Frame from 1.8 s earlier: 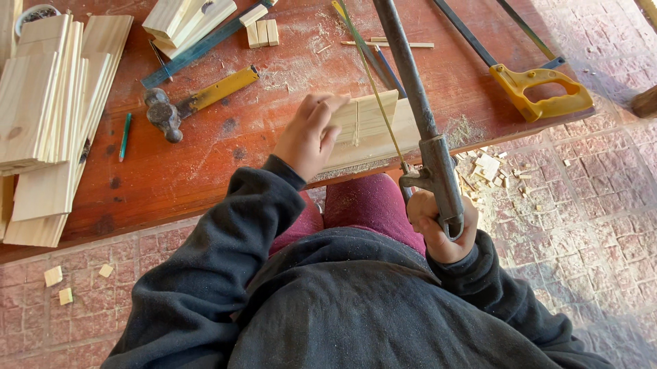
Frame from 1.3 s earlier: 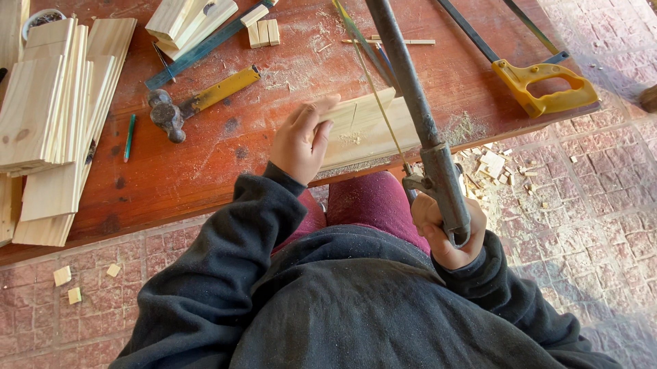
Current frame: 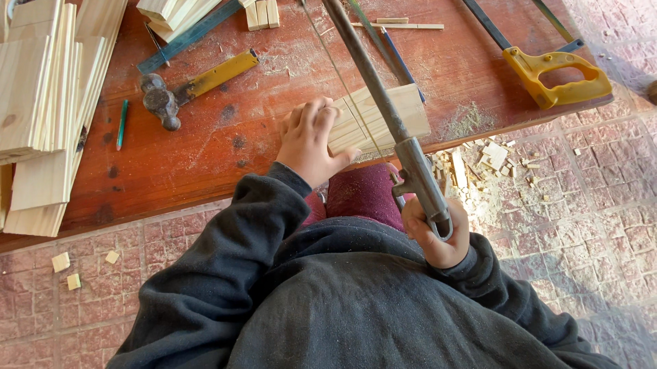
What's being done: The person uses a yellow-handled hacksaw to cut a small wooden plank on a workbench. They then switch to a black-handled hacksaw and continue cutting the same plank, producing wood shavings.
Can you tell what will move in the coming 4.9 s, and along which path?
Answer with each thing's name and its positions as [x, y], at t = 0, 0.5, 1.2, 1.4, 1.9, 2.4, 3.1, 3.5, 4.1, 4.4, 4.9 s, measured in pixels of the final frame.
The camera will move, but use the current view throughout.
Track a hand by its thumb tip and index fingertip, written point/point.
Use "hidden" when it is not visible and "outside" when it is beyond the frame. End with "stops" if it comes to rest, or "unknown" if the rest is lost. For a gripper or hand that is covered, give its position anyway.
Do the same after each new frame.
grey metal hacksaw: [382, 100] [378, 95] [352, 74] [362, 79] [380, 80] [374, 69] [372, 73] [365, 72] [380, 65] [366, 53] [397, 118]
left hand: [352, 154]/[338, 116] [353, 151]/[343, 115] [350, 152]/[344, 115] [352, 155]/[346, 117] [366, 152]/[345, 120] [367, 148]/[343, 113] [364, 152]/[347, 118] [366, 151]/[346, 118] [366, 147]/[349, 112] [368, 148]/[348, 116] [372, 143]/[346, 115]
right hand: [408, 222]/[418, 232] [407, 221]/[414, 228] [386, 184]/[392, 200] [389, 189]/[392, 209] [397, 186]/[399, 201] [398, 183]/[401, 196] [388, 200]/[390, 212] [388, 194]/[390, 207] [397, 182]/[398, 200] [387, 163]/[389, 182] [422, 228]/[419, 239]

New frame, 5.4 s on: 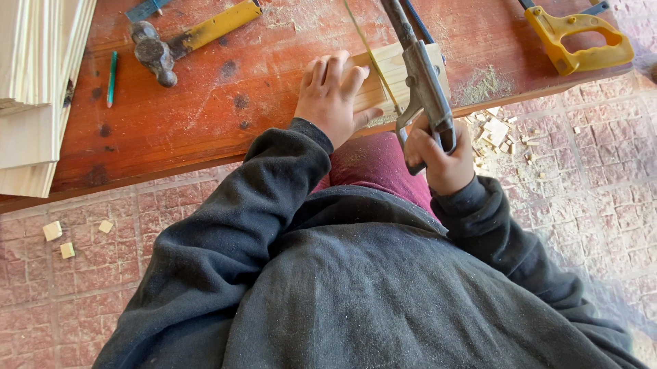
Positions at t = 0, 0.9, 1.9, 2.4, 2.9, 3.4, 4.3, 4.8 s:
grey metal hacksaw: [403, 26] [404, 30] [417, 66] [399, 30] [409, 24] [402, 35] [408, 60] [400, 38]
right hand: [413, 132]/[417, 153] [408, 129]/[414, 153] [434, 185]/[431, 203] [406, 157]/[406, 175] [409, 157]/[409, 171] [411, 170]/[413, 187] [416, 186]/[416, 203] [407, 167]/[406, 186]

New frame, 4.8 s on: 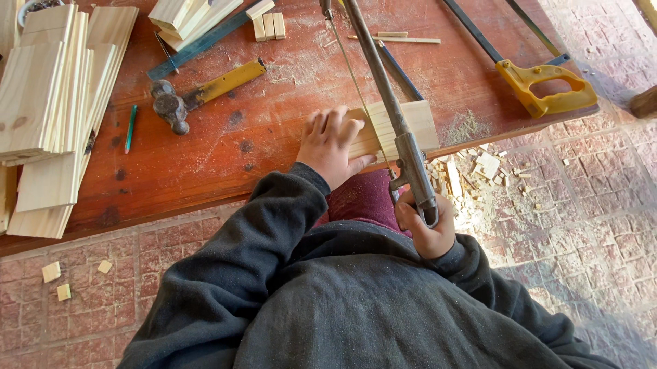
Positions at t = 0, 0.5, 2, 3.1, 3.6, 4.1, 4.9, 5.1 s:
grey metal hacksaw: [386, 94] [372, 95] [394, 92] [376, 65] [400, 108] [379, 70] [383, 70] [407, 110]
right hand: [398, 204]/[399, 222] [398, 197]/[400, 207] [403, 208]/[404, 219] [395, 173]/[398, 191] [421, 219]/[424, 236] [398, 177]/[403, 197] [402, 171]/[406, 193] [430, 220]/[433, 239]

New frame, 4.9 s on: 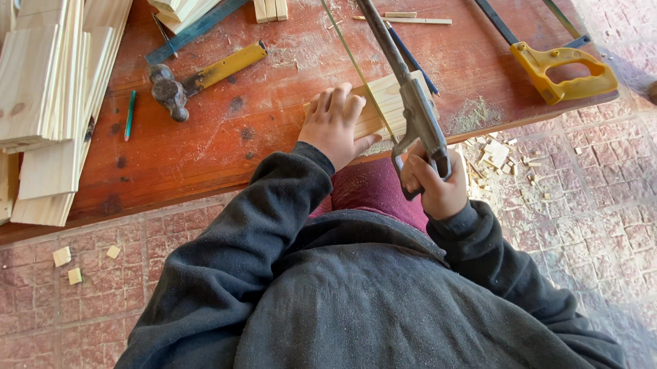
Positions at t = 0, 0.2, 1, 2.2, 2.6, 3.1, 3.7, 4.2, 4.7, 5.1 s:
grey metal hacksaw: [390, 49] [415, 93] [416, 93] [384, 60] [409, 97] [391, 86] [395, 89] [398, 91] [401, 89] [404, 88]
right hand: [408, 158]/[411, 181] [435, 209]/[438, 228] [437, 214]/[438, 233] [406, 168]/[407, 187] [431, 212]/[433, 229] [408, 200]/[413, 219] [412, 206]/[414, 223] [412, 208]/[414, 224] [415, 208]/[416, 222] [421, 206]/[421, 221]

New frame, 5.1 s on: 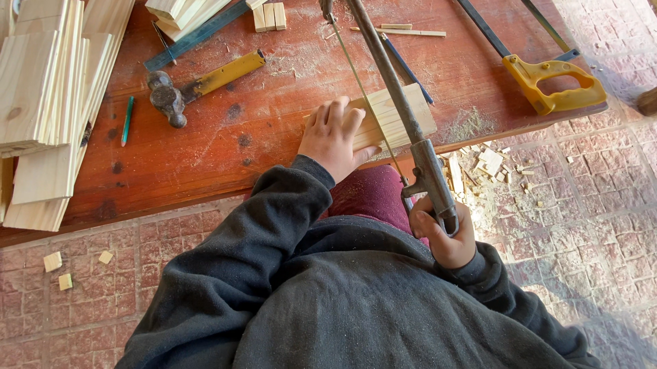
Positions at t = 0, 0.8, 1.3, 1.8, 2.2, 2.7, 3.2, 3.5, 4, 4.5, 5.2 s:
grey metal hacksaw: [400, 100] [392, 77] [404, 107] [399, 95] [403, 111] [396, 91] [398, 92] [413, 132] [415, 126] stops
right hand: [417, 216]/[416, 231] [409, 188]/[410, 208] [425, 223]/[425, 239] [412, 210]/[414, 233] [418, 222]/[420, 241] [407, 206]/[406, 222] [410, 207]/[410, 222] [424, 242]/[425, 258] [427, 242]/[426, 258] [428, 240]/[426, 254] [435, 235]/[436, 248]

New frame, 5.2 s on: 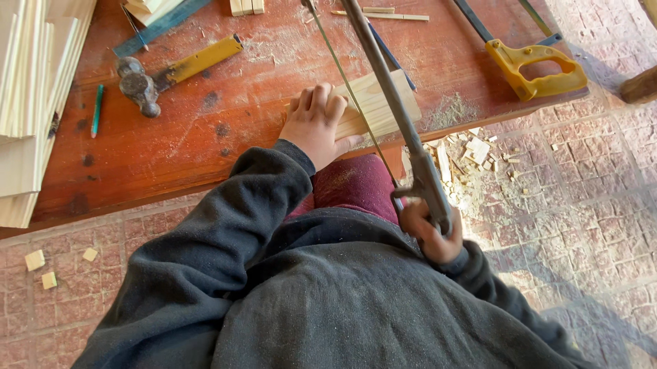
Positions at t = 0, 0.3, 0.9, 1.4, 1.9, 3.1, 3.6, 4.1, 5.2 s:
grey metal hacksaw: [398, 111] [393, 109] [400, 126] [403, 125] [408, 129] [395, 102] [410, 134] [405, 108] [409, 108]
left hand: [358, 142]/[340, 109] [356, 138]/[338, 108] [358, 140]/[338, 111] [358, 141]/[339, 109] [358, 144]/[340, 110] [360, 138]/[335, 106] [359, 133]/[337, 103] [356, 129]/[334, 99] [362, 127]/[332, 101]
right hand: [417, 222]/[418, 235] [414, 228]/[415, 242] [420, 239]/[423, 253] [415, 237]/[418, 250] [416, 235]/[418, 248] [402, 201]/[399, 195] [425, 246]/[426, 254] [431, 218]/[433, 235] [439, 227]/[451, 246]

